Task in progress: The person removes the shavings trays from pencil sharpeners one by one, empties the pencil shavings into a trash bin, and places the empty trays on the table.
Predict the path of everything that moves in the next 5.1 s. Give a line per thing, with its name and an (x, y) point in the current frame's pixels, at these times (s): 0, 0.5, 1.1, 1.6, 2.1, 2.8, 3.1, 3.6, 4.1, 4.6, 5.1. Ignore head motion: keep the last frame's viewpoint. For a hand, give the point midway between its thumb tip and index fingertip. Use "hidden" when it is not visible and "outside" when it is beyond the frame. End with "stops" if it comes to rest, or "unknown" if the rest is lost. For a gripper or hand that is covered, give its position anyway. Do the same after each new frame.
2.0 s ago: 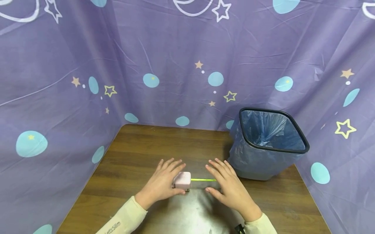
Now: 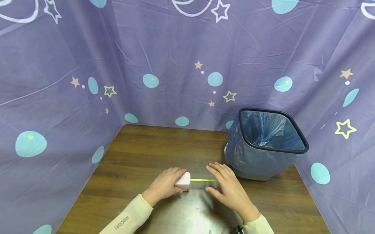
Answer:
pink pencil sharpener with yellow pencil inserted: (183, 181) (183, 181) (183, 181) (182, 181) (180, 181) (178, 178) (177, 178) (176, 175) (176, 174) (178, 173) (179, 173)
left hand: (180, 180) (181, 180) (180, 180) (180, 179) (178, 179) (175, 177) (174, 176) (174, 174) (173, 172) (175, 172) (177, 172)

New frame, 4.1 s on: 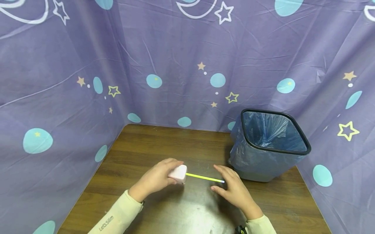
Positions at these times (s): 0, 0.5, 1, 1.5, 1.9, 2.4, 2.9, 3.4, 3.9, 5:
pink pencil sharpener with yellow pencil inserted: (178, 174) (180, 173) (182, 172) (183, 172) (185, 173) (186, 173) (187, 174) (188, 175) (189, 176) (192, 178)
left hand: (175, 172) (177, 172) (179, 172) (181, 172) (182, 172) (184, 173) (185, 173) (187, 174) (187, 175) (190, 177)
right hand: (208, 177) (207, 178) (206, 178) (203, 180) (200, 180) (198, 179) (195, 180) stops

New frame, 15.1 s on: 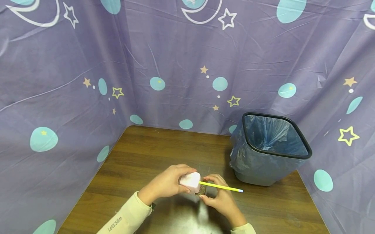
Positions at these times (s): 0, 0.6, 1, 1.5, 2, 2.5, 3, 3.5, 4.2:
pink pencil sharpener with yellow pencil inserted: (190, 181) (187, 178) (187, 178) (186, 176) (185, 175) (184, 173) (183, 172) stops
left hand: (188, 181) (186, 178) (185, 178) (184, 176) (183, 175) (182, 173) (181, 172) stops

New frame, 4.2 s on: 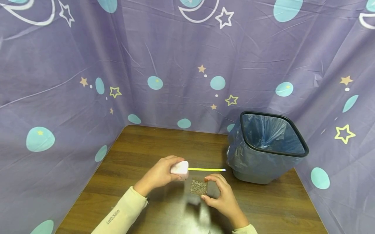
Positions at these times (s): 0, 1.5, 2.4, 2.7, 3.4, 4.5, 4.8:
pink pencil sharpener with yellow pencil inserted: (180, 170) (179, 173) (179, 175) stops
left hand: (178, 169) (178, 172) (177, 174) stops

